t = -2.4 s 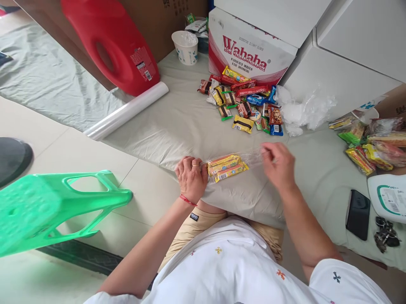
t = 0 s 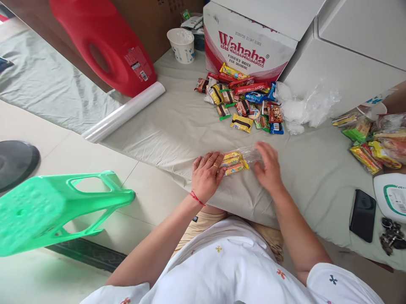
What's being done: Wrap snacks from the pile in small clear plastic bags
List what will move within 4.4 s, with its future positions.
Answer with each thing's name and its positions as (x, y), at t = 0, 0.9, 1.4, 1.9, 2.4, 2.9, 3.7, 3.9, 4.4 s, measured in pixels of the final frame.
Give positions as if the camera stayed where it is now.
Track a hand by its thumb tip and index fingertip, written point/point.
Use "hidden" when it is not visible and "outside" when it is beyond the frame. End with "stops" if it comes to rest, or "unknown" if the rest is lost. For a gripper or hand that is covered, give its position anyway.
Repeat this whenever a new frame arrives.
plastic-wrapped bundle of yellow snack bars: (232, 163) (219, 165) (226, 163) (231, 162) (230, 161) (221, 162) (231, 161) (237, 161) (250, 177)
left hand: (224, 168)/(224, 155) (224, 168)/(225, 156) (219, 175)/(221, 152) (222, 167)/(233, 157) (226, 167)/(232, 153) (212, 167)/(221, 141) (233, 164)/(229, 159) (236, 164)/(231, 159) (235, 155)/(245, 158)
right hand: (252, 162)/(251, 146) (227, 154)/(227, 159) (213, 182)/(217, 164) (212, 186)/(218, 167) (238, 181)/(228, 169) (225, 168)/(216, 156) (236, 162)/(237, 150) (241, 162)/(240, 152) (250, 169)/(247, 162)

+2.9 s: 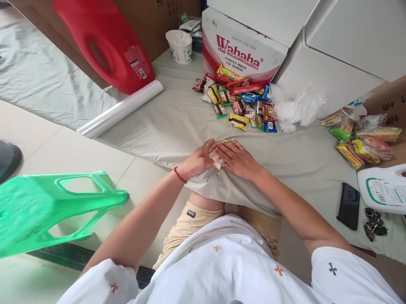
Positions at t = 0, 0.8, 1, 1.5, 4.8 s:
plastic-wrapped bundle of yellow snack bars: (220, 155) (226, 154) (229, 153) (233, 165) (348, 112)
left hand: (211, 162)/(219, 138) (231, 158)/(227, 154) (234, 158)/(229, 154) (233, 148)/(242, 153) (209, 170)/(215, 165)
right hand: (223, 164)/(214, 152) (234, 157)/(234, 146) (238, 157)/(237, 148) (247, 163)/(244, 157) unknown

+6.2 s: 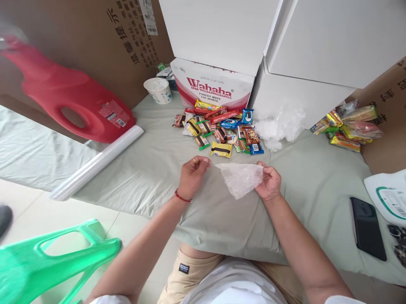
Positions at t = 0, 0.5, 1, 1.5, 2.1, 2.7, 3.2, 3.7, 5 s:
clear plastic wrap sheet: (241, 178) (238, 173) (230, 172) (219, 151) (219, 151) (219, 151) (219, 151) (219, 151) (225, 171)
white paper cup: (159, 90) (158, 88) (162, 84) (234, 158) (233, 169) (238, 173) (312, 175) (355, 107) hidden
crumpled plastic wad: (157, 84) (157, 84) (160, 81) (237, 151) (246, 166) (276, 118) hidden hidden hidden
left hand: (208, 159)/(209, 162) (160, 102)/(155, 93) (162, 98)/(161, 96) (222, 182)/(235, 178) (220, 192)/(234, 189) (219, 199)/(237, 195) (248, 204)/(258, 198) (246, 206)/(254, 199) (208, 151)/(225, 159)
right hand: (263, 168)/(264, 174) (258, 169)/(256, 175) (248, 170)/(246, 169) (246, 170)/(234, 162) (248, 169)/(245, 162) (271, 124)/(277, 103) (323, 192)/(321, 189) (341, 160)/(347, 153) (229, 160)/(230, 157)

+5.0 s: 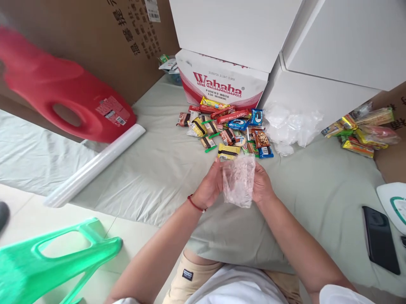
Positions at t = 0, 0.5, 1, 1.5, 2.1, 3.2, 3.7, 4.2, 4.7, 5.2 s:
clear plastic wrap sheet: (239, 180) (244, 171) (244, 179) (245, 179) (262, 195) (246, 195) (238, 178) (241, 203) (232, 214) (250, 221)
left hand: (219, 157)/(235, 165) (234, 167)/(231, 168) (227, 162)/(226, 167) (231, 159)/(226, 166) (235, 163)/(230, 167) (229, 158)/(232, 162) (225, 158)/(222, 163) (203, 183)/(199, 185) (192, 215)/(190, 213) (208, 187)/(214, 187)
right hand: (242, 168)/(242, 163) (249, 165)/(247, 163) (263, 167)/(264, 168) (262, 174)/(269, 166) (300, 207)/(296, 208) (246, 173)/(243, 176) (258, 191)/(251, 191) (267, 250)/(262, 241) (271, 191)/(269, 191) (287, 225)/(282, 225)

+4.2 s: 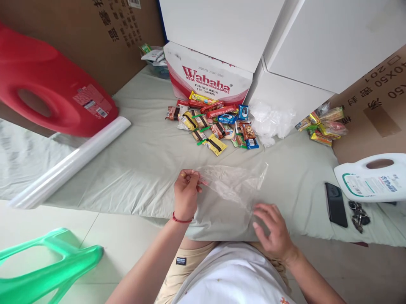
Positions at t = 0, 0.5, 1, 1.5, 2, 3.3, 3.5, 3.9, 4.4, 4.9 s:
clear plastic wrap sheet: (235, 184) (230, 193) (247, 195) (254, 203) (230, 199) (234, 186) (232, 188) stops
left hand: (199, 171)/(195, 173) (192, 198)/(188, 198) (206, 171)/(210, 174) (236, 190)/(236, 185) (206, 162)/(201, 163) (222, 188)/(213, 169) (218, 189)/(208, 167) (216, 188)/(206, 167) unknown
right hand: (257, 221)/(253, 215) (259, 172)/(257, 173) (273, 191)/(269, 195) (280, 188)/(279, 194) (259, 164)/(259, 166) (252, 169)/(250, 158) (242, 172)/(241, 158) (247, 144)/(244, 138) (218, 110)/(213, 106) (228, 120)/(227, 110)

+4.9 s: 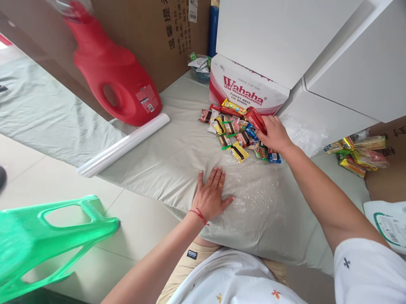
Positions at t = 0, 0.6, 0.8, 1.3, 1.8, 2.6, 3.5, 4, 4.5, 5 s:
clear plastic wrap sheet: (249, 199) (249, 199) (249, 199) (249, 199) (249, 199) (249, 199) (249, 204) (242, 192) (241, 185) (242, 186)
red snack bars: (256, 120) (242, 184) (242, 184) (245, 187) stops
long yellow snack bar: (233, 107) (233, 107) (233, 107) (233, 107) (225, 107) (248, 196) (250, 189) stops
left hand: (234, 196)/(226, 172) (235, 197)/(226, 171) (235, 197)/(226, 171) (235, 197)/(227, 172) (235, 197)/(226, 172) (234, 197)/(226, 172) (235, 196)/(227, 171) (216, 203)/(229, 187) (223, 183)/(222, 189) (217, 176)/(210, 167)
right hand: (257, 131)/(258, 121) (248, 193)/(242, 177) (248, 191)/(243, 180) (250, 137)/(249, 133) (228, 111)/(232, 108) (255, 201)/(251, 195) (263, 226)/(258, 223) (260, 184)/(256, 187) (260, 189)/(257, 174) (267, 179)/(268, 181)

